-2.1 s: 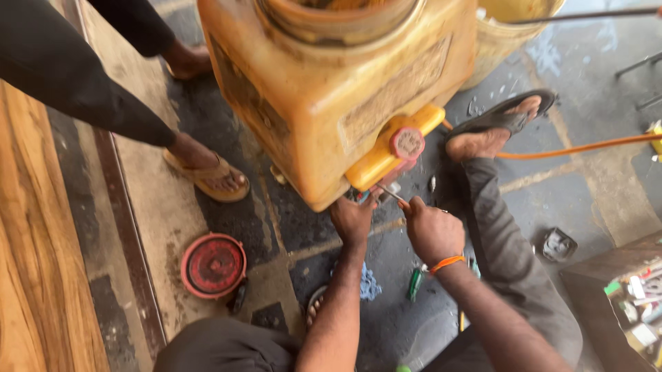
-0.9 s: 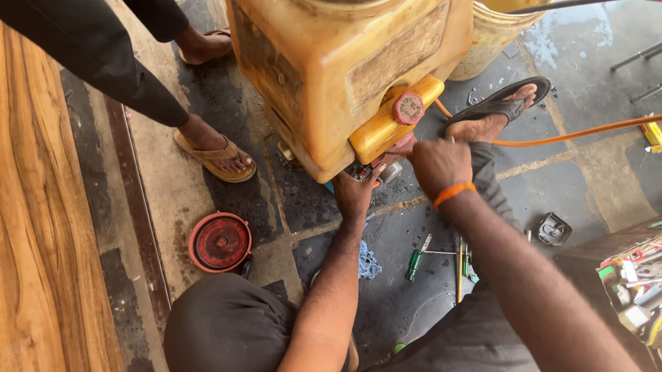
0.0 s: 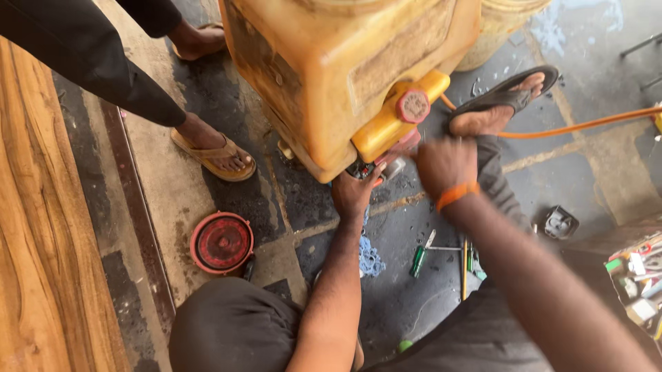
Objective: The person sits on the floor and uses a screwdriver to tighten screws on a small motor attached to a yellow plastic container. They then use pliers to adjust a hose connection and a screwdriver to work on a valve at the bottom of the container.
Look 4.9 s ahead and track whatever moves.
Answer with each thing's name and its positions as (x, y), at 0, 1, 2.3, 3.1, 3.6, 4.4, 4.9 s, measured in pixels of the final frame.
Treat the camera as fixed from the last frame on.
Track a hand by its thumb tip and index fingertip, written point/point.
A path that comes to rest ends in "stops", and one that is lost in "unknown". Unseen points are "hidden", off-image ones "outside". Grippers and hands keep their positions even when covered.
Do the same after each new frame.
metal T-handle socket wrench: (403, 155) (387, 174) (409, 163) (397, 154) (405, 189) (415, 230) (412, 236)
left hand: (383, 166)/(354, 158) (386, 164)/(347, 163) (385, 168)/(342, 156) (385, 162)/(350, 164) (367, 161)/(348, 147) (363, 173)/(344, 159) (362, 174)/(344, 163)
right hand: (408, 156)/(425, 164) (388, 187)/(396, 210) (411, 161)/(426, 168) (403, 161)/(420, 170) (409, 159)/(425, 161) (422, 246)/(425, 247) (412, 250)/(422, 246)

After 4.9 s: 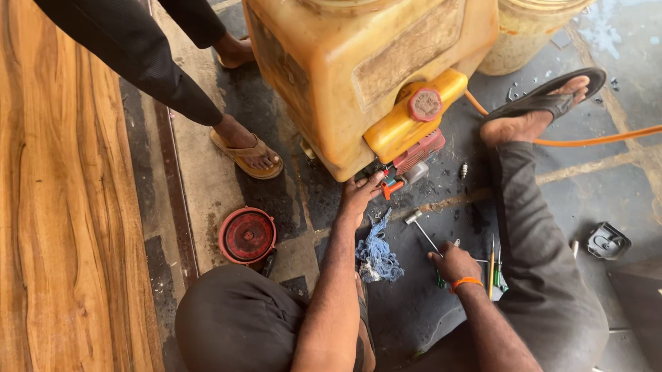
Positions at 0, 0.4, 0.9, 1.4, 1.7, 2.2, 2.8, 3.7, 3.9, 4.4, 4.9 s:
yellow sprayer tank with motor: (362, 70) (362, 70) (362, 70) (362, 70) (362, 70) (371, 71) (380, 79) (387, 87) (395, 84) (391, 76) (373, 67)
left hand: (378, 171)/(362, 161) (362, 163)/(354, 158) (372, 166)/(359, 157) (380, 165)/(359, 157) (363, 166)/(351, 165) (354, 168)/(352, 161) (364, 161)/(366, 157) (373, 170)/(366, 161) (378, 180)/(370, 163) (378, 180)/(369, 163) (358, 163)/(364, 156)
right hand: (428, 250)/(439, 247) (422, 245)/(433, 243) (413, 242)/(423, 236) (411, 240)/(419, 233) (392, 182)/(392, 188) (374, 155)/(377, 153) (377, 156)/(378, 161) (383, 159)/(387, 160) (392, 155)/(392, 159) (392, 155)/(390, 154) (378, 169)/(379, 167)

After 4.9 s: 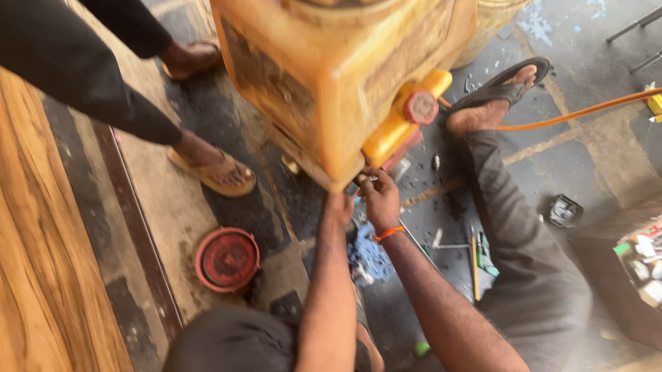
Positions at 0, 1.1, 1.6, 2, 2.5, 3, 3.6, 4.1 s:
yellow sprayer tank with motor: (346, 77) (338, 82) (338, 82) (338, 82) (338, 82) (338, 82) (338, 82) (328, 84)
right hand: (362, 179)/(362, 176) (358, 171)/(355, 171) (362, 162)/(367, 166) (364, 166)/(367, 171) (362, 165)/(361, 176) (360, 172)/(360, 173) (366, 160)/(359, 169) (362, 165)/(357, 173)

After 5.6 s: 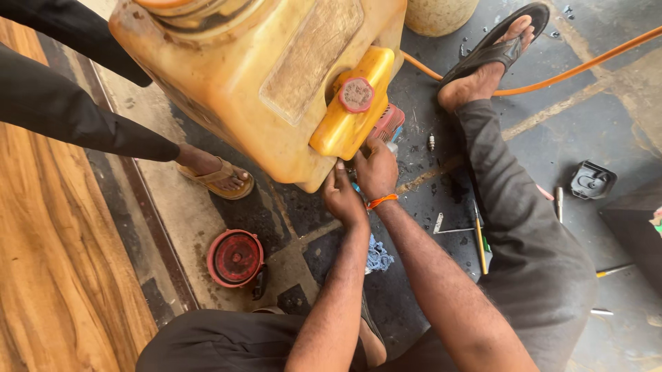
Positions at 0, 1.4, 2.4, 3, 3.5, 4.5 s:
yellow sprayer tank with motor: (271, 81) (272, 85) (264, 85) (256, 85) (250, 78) (275, 91)
right hand: (355, 150)/(359, 147) (362, 145)/(363, 119) (358, 146)/(362, 114) (398, 217)/(400, 185) (404, 195)/(412, 169) (356, 179)/(351, 155)

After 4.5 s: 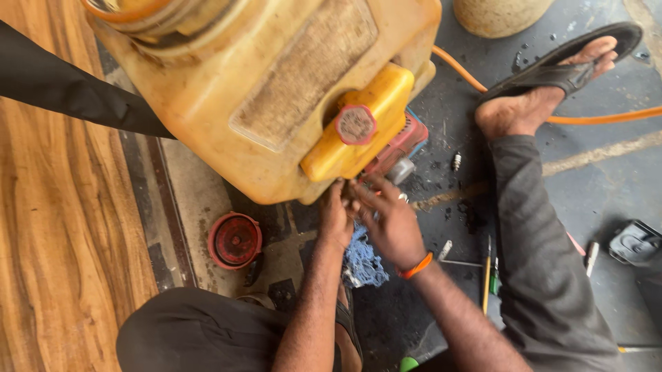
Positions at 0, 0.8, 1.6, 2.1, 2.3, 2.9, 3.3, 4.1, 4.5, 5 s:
L-shaped metal hex key: (461, 262) (461, 262) (461, 262) (461, 262) (457, 260) (444, 253) (435, 247) (390, 178) (388, 174) (387, 173)
left hand: (340, 177)/(343, 182) (353, 175)/(363, 179) (353, 174)/(361, 186) (352, 165)/(357, 174) (349, 166)/(358, 171) (348, 174)/(358, 186) (353, 180)/(360, 180) (353, 182)/(358, 181) (355, 185)/(361, 186) (355, 185)/(362, 190)
right hand: (358, 209)/(357, 183) (366, 177)/(365, 178) (373, 176)/(369, 176) (424, 209)/(427, 205) (428, 259)/(434, 252) (464, 264)/(465, 264) (459, 251)/(460, 246) (408, 185)/(406, 180) (398, 179)/(394, 174) (402, 189)/(397, 181)

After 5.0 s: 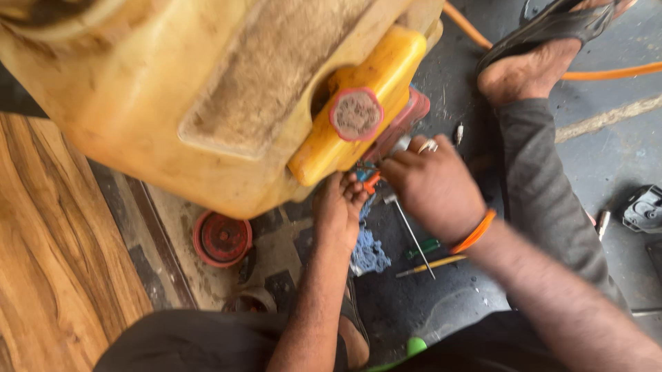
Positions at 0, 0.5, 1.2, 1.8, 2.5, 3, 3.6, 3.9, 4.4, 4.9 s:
L-shaped metal hex key: (373, 165) (370, 165) (366, 165) (343, 192) (372, 179) (373, 172) (352, 187) (372, 199) (400, 215) (421, 227)
left hand: (337, 171)/(345, 176) (330, 173)/(338, 187) (334, 173)/(340, 183) (356, 185)/(351, 178) (332, 165)/(350, 177) (340, 165)/(354, 188) (358, 174)/(362, 187) (335, 166)/(354, 186) (333, 175)/(352, 182) (331, 174)/(358, 175)
right hand: (392, 182)/(386, 173) (389, 205)/(377, 180) (384, 166)/(376, 161) (350, 230)/(356, 210) (383, 188)/(376, 178) (389, 177)/(386, 170) (362, 209)/(359, 199) (382, 206)/(377, 199) (435, 213)/(436, 206) (433, 211)/(431, 204)

